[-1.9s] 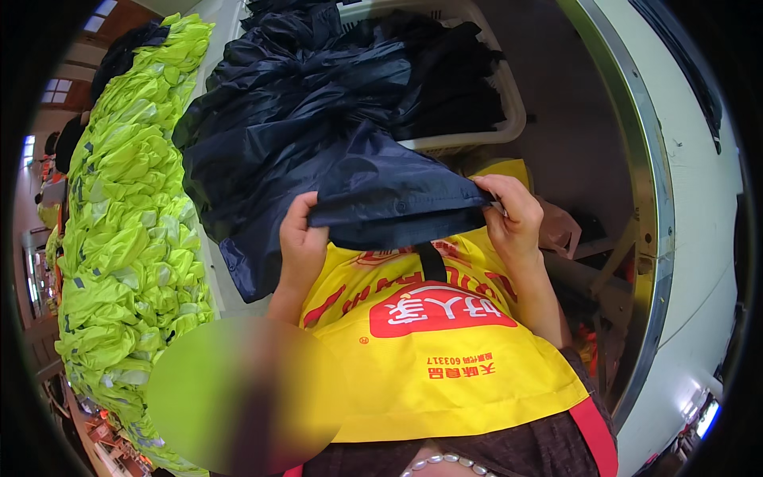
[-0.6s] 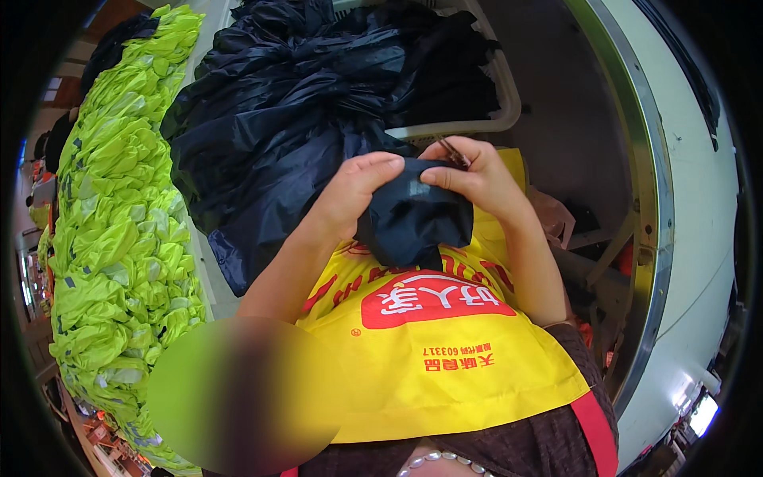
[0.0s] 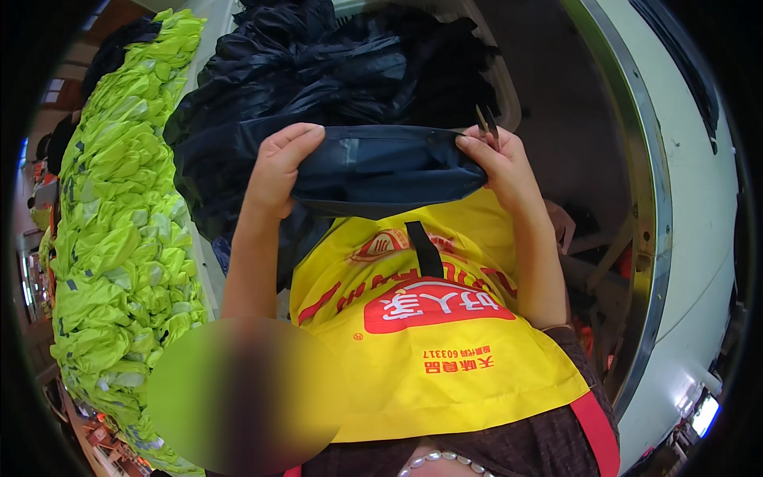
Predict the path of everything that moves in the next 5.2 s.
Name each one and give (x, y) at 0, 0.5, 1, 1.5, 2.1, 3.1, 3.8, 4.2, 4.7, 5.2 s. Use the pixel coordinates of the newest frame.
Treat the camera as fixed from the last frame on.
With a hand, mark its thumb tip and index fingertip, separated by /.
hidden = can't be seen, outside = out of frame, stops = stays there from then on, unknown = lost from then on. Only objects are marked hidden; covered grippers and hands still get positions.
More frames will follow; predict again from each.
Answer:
metal thread snips: (489, 129) (456, 117) (438, 68) (365, 178) (494, 112) (524, 163) (488, 161) (518, 155) (503, 170) (458, 200)
navy nylon garment: (384, 171) (296, 217) (287, 202) hidden hidden hidden hidden hidden hidden hidden
navy nylon garment: hidden hidden (440, 54) (305, 100) (411, 169) (420, 187) (418, 215) (425, 180) (428, 221) (414, 229)
left hand: (318, 134)/(328, 134) (284, 263)/(269, 254) (277, 247)/(270, 242) (309, 117)/(300, 97) (412, 228)/(400, 138) (353, 156)/(359, 171) (442, 166)/(441, 156) (354, 117)/(363, 135) (421, 202)/(418, 175) (429, 174)/(433, 184)
right hand: (462, 138)/(462, 146) (442, 119)/(440, 128) (424, 66)/(435, 71) (373, 167)/(366, 161) (478, 122)/(464, 123) (497, 176)/(498, 176) (463, 184)/(465, 168) (498, 161)/(489, 159) (485, 177)/(473, 179) (448, 197)/(447, 183)

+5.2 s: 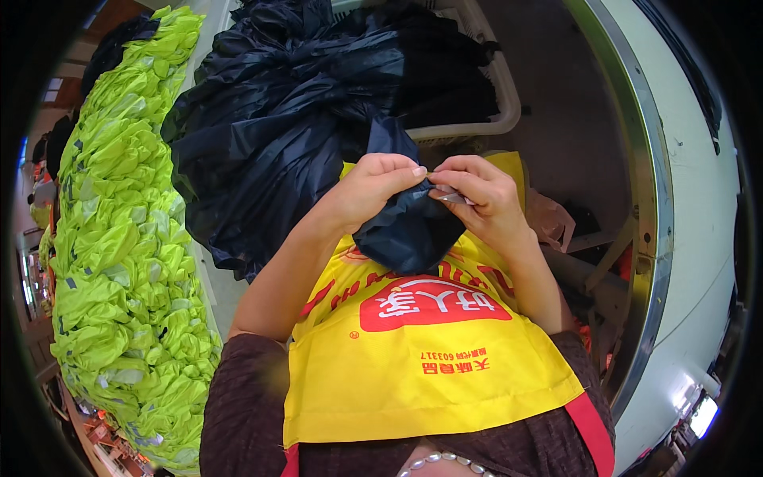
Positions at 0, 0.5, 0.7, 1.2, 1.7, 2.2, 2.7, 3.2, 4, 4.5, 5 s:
metal thread snips: (453, 197) (490, 194) (470, 218) (445, 225) (470, 163) (432, 231) (427, 228) (463, 145) (393, 71) (435, 117) (449, 111)
navy nylon garment: (408, 227) (403, 234) (401, 225) (389, 223) (392, 208) (395, 209) (393, 207) (233, 227) (216, 233) (216, 233) hidden
navy nylon garment: hidden hidden hidden hidden hidden hidden hidden hidden (367, 102) (341, 157) (352, 166)
left hand: (423, 170)/(428, 180) (400, 228)/(396, 208) (388, 230)/(378, 221) (370, 235)/(371, 238) (384, 234)/(380, 234) (387, 236)/(381, 235) (378, 231)/(375, 230) (170, 250)/(172, 245) (342, 175)/(311, 134) (301, 152)/(310, 146) (305, 200)/(313, 183)
right hand: (444, 194)/(442, 180) (453, 213)/(456, 182) (444, 220)/(455, 212) (412, 247)/(406, 225) (455, 184)/(439, 196) (440, 243)/(436, 233) (438, 232)/(435, 228) (444, 153)/(445, 159) (380, 95)/(391, 92) (411, 132)/(418, 109) (421, 126)/(418, 122)

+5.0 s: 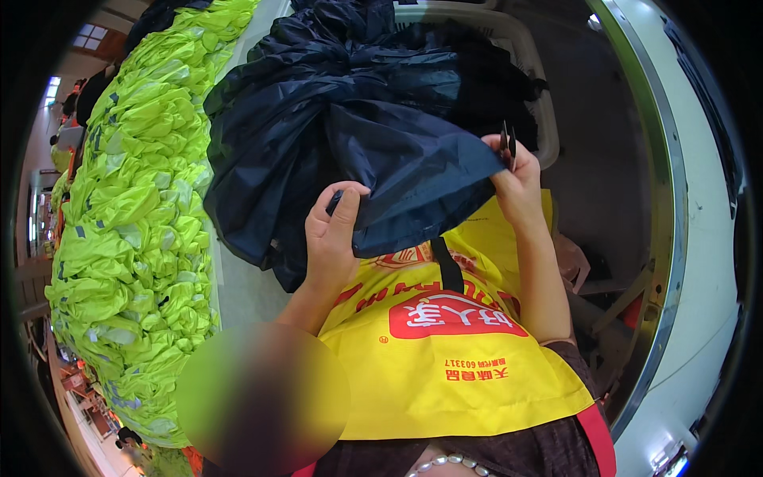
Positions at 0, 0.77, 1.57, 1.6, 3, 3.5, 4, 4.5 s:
metal thread snips: (508, 145) (472, 168) (506, 159) (510, 159) (527, 140) (480, 126) (464, 213) (469, 205)
navy nylon garment: (411, 179) (405, 191) (403, 209) (403, 208) (412, 223) (425, 232) (420, 215) (425, 216)
left hand: (363, 202)/(372, 188) (371, 153)/(367, 138) (404, 163)/(407, 160) (400, 160)/(404, 157) (411, 185)/(427, 184) (453, 189)/(457, 183) (437, 155)/(445, 155) (434, 158)/(442, 161)
right hand: (479, 154)/(476, 149) (448, 184)/(450, 179) (474, 165)/(472, 167) (478, 163)/(476, 166) (504, 139)/(496, 148) (453, 129)/(447, 136) (474, 198)/(451, 219) (478, 192)/(460, 212)

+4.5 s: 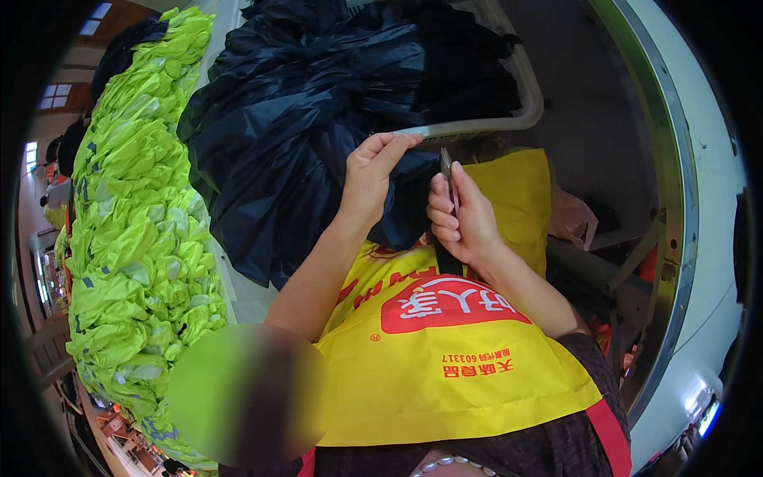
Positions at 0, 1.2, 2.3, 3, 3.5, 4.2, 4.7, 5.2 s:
metal thread snips: (449, 179) (393, 224) hidden (381, 221) (429, 162) (387, 174) (422, 160) (405, 174)
navy nylon garment: (405, 200) (343, 209) (358, 202) (370, 205) (377, 205) (383, 207) (392, 203) (390, 203)
left hand: (403, 137)/(412, 138) (235, 304)/(252, 302) (318, 314)/(322, 312) (357, 211)/(366, 200) (356, 175)/(365, 175) (371, 163)/(379, 166) (374, 154)/(383, 161) (378, 155)/(388, 161)
right hand: (457, 164)/(441, 189) (376, 245)/(381, 235) (364, 221)/(372, 246) (384, 224)/(395, 237) (412, 185)/(416, 178) (399, 174)/(396, 162) (399, 165)/(404, 151) (404, 182)/(404, 172)

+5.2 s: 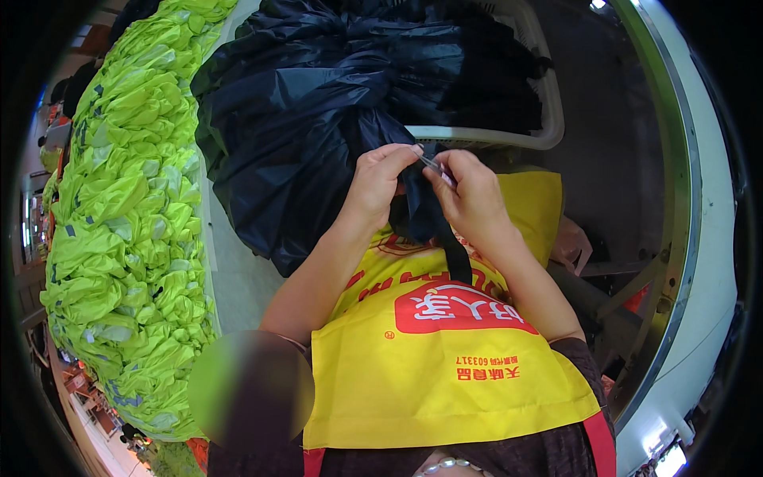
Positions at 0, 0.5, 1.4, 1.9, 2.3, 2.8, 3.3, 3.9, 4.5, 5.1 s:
metal thread snips: (438, 171) (454, 164) (431, 160) (435, 161) (470, 156) (499, 119) (493, 108) (522, 137) (579, 214) (535, 232)
navy nylon garment: (415, 197) (419, 193) (417, 198) (417, 199) (415, 187) (310, 164) (289, 173) hidden hidden hidden
navy nylon garment: hidden hidden hidden hidden hidden hidden (467, 110) (476, 122) (480, 176) (457, 208)
left hand: (413, 147)/(421, 155) (405, 142)/(415, 152) (408, 145)/(416, 156) (409, 144)/(417, 156) (387, 135)/(400, 141) (296, 224)/(276, 221) (294, 228)/(285, 223) (470, 164)/(486, 90) (413, 203)/(437, 197) (393, 241)/(391, 228)
right hand: (434, 178)/(437, 168) (454, 178)/(465, 162) (437, 172)/(446, 152) (440, 173)/(447, 158) (444, 158)/(454, 150) (488, 120)/(482, 129) (479, 110)/(489, 117) (425, 171)/(424, 155) (543, 216)/(556, 184) (522, 223)/(525, 213)

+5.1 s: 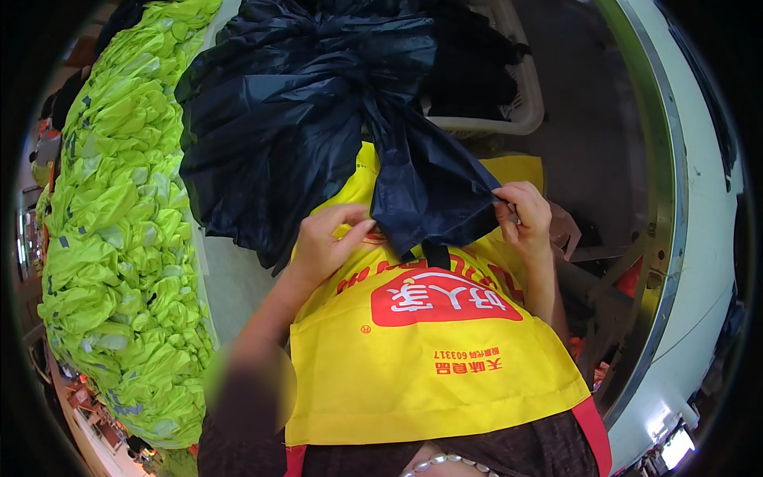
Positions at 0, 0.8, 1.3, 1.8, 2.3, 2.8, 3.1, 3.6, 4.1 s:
metal thread snips: (513, 212) (507, 168) (492, 176) (425, 190) (472, 173) (433, 180) (428, 182) (427, 180) (518, 136)
navy nylon garment: (429, 191) (414, 189) (419, 193) (408, 198) (424, 190) (417, 194) (414, 194) (412, 194) (265, 163)
left hand: (367, 228)/(364, 215) (351, 165)/(364, 171) (380, 168)/(389, 176) (398, 171)/(407, 181) (402, 164)/(411, 174) (406, 165)/(417, 175) (407, 168)/(417, 178) (407, 166)/(415, 175) (179, 192)/(194, 202)
right hand: (498, 203)/(499, 193) (485, 174)/(483, 178) (466, 174)/(469, 156) (424, 187)/(422, 179) (457, 187)/(453, 174) (438, 194)/(435, 161) (436, 195)/(434, 167) (435, 189)/(432, 166) (502, 132)/(497, 116)

